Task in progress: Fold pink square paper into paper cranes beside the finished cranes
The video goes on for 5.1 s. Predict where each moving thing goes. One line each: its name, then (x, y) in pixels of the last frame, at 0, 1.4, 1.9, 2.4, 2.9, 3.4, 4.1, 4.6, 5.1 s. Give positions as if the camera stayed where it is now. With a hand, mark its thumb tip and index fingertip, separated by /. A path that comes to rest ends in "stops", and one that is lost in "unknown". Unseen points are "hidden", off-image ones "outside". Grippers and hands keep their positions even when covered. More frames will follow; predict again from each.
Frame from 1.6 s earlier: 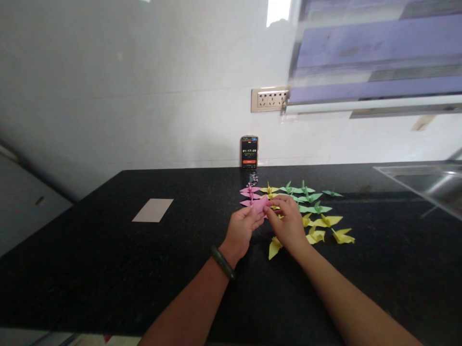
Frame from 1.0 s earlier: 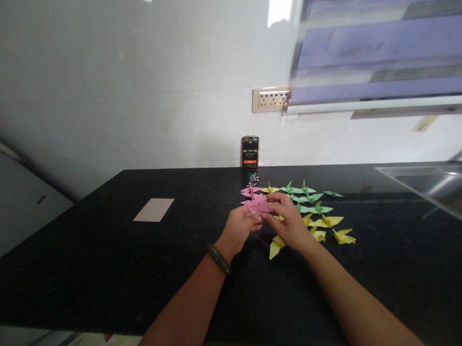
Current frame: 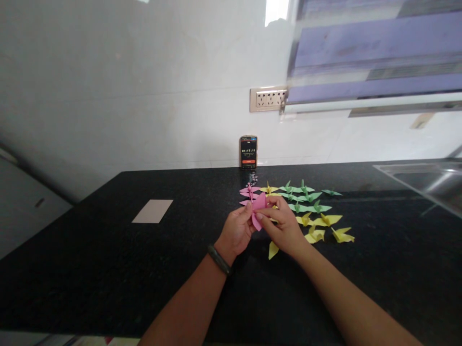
pink origami paper being folded: (258, 210) (266, 214) (264, 209) (257, 209) (254, 220) (253, 221) (253, 222) (254, 222) (256, 219)
left hand: (252, 203)/(262, 206) (263, 208)/(270, 214) (261, 218)/(266, 209) (259, 208)/(260, 202) (256, 208)/(258, 214) (254, 205)/(254, 209) (253, 208)/(256, 212) (253, 209)/(257, 212) (255, 208)/(258, 204)
right hand: (260, 216)/(253, 215) (272, 202)/(272, 208) (273, 201)/(274, 205) (264, 210)/(267, 214) (259, 212)/(258, 215) (257, 213)/(257, 215) (255, 214)/(258, 216) (255, 215)/(258, 217) (257, 212)/(262, 215)

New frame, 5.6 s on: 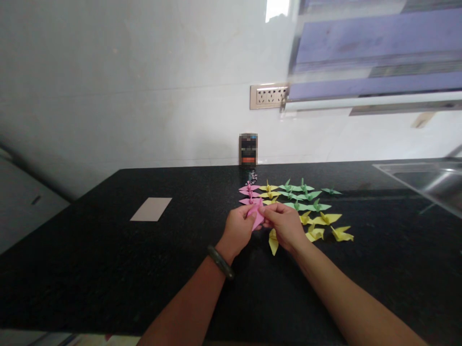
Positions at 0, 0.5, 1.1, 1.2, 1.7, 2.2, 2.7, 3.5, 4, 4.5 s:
left hand: (260, 213)/(264, 208) (263, 217)/(265, 213) (263, 222)/(267, 219) (263, 223)/(268, 220) (266, 221)/(268, 217) (265, 220)/(267, 216) (263, 210)/(266, 205) (264, 209)/(269, 213) (265, 210)/(269, 211) (262, 211)/(265, 222)
right hand: (259, 208)/(263, 213) (258, 210)/(261, 215) (259, 213)/(265, 216) (261, 214)/(263, 214) (260, 211)/(267, 218) (267, 201)/(269, 216) (261, 209)/(262, 213) (263, 210)/(265, 215) (267, 206)/(264, 210) (266, 205)/(265, 207)

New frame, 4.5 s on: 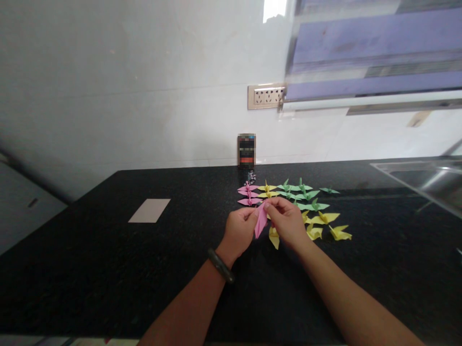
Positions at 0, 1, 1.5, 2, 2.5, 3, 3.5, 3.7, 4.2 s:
left hand: (260, 211)/(264, 222) (261, 212)/(263, 225) (259, 211)/(265, 216) (261, 210)/(265, 214) (262, 211)/(264, 215) (263, 212)/(266, 220) (263, 213)/(264, 222) (262, 220)/(258, 235) (261, 221)/(259, 232)
right hand: (264, 205)/(264, 207) (263, 205)/(268, 213) (264, 205)/(259, 206) (261, 208)/(256, 210) (259, 211)/(256, 211) (260, 209)/(258, 213) (261, 211)/(263, 214) (264, 218)/(265, 224) (262, 220)/(262, 223)

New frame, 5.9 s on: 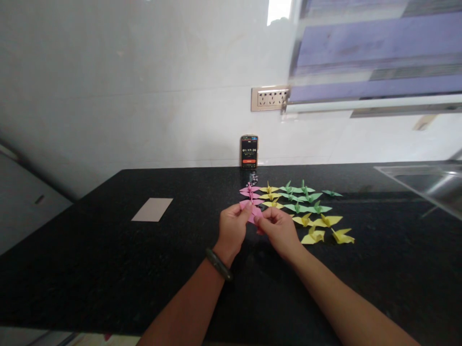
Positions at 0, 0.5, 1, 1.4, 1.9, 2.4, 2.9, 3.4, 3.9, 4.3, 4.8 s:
pink origami paper being folded: (253, 211) (259, 210) (255, 214) (256, 207) (258, 211) (258, 208) (254, 206) (259, 212) (258, 215) (262, 219) (256, 210)
left hand: (253, 204)/(254, 214) (254, 201)/(263, 209) (256, 206)/(262, 210) (264, 214)/(266, 215) (254, 203)/(267, 209) (262, 208)/(267, 209) (259, 208)/(264, 204) (260, 208)/(266, 214) (259, 208)/(263, 218) (267, 223)/(269, 228) (254, 217)/(261, 217)
right hand: (255, 218)/(260, 223) (266, 213)/(262, 214) (261, 216)/(257, 204) (268, 209)/(264, 214) (268, 208)/(265, 212) (267, 208)/(261, 197) (264, 209)/(257, 199) (269, 204)/(267, 204) (267, 208)/(259, 202) (268, 209)/(263, 207) (263, 218)/(260, 214)

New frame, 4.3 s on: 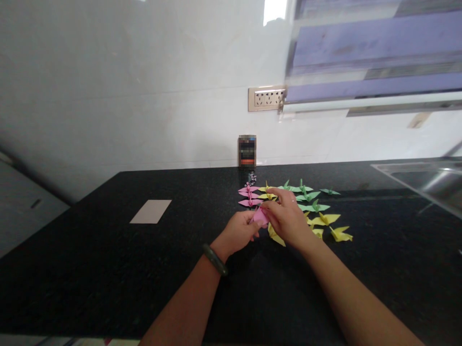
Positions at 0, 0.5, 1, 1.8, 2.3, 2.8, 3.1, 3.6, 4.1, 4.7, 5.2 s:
pink origami paper being folded: (260, 218) (254, 209) (252, 204) (253, 204) (254, 207) (260, 215) (263, 218) (262, 217) (258, 214) (251, 208) (257, 215)
left hand: (265, 222)/(267, 227) (252, 216)/(259, 217) (255, 212)/(259, 201) (255, 209)/(259, 200) (246, 201)/(255, 198) (256, 204)/(264, 205) (261, 210)/(267, 213) (260, 210)/(264, 213) (255, 209)/(260, 214) (247, 205)/(249, 208) (255, 207)/(258, 212)
right hand: (266, 209)/(261, 207) (261, 217)/(258, 214) (258, 217)/(246, 209) (259, 215)/(249, 206) (261, 217)/(252, 213) (260, 210)/(262, 197) (263, 207)/(262, 211) (266, 205)/(260, 208) (256, 218)/(253, 209) (252, 216)/(253, 205) (264, 203)/(256, 207)

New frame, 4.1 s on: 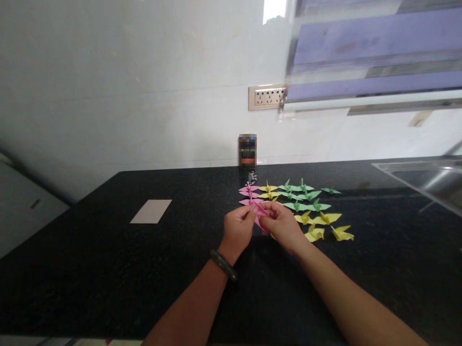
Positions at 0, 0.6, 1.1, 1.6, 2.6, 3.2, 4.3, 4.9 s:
pink origami paper being folded: (260, 214) (252, 208) (259, 215) (259, 218) (250, 205) (258, 214) (261, 211) (261, 211)
left hand: (257, 209)/(262, 214) (249, 205)/(251, 208) (256, 207)/(260, 212) (255, 207)/(258, 217) (249, 204)/(243, 206) (258, 217)/(253, 212) (264, 214)/(260, 218) (262, 216)/(260, 221)
right hand: (257, 218)/(255, 209) (254, 216)/(255, 204) (266, 203)/(257, 207) (258, 210)/(258, 213) (256, 216)/(258, 210) (261, 209)/(259, 211) (268, 211)/(262, 207) (270, 204)/(266, 211)

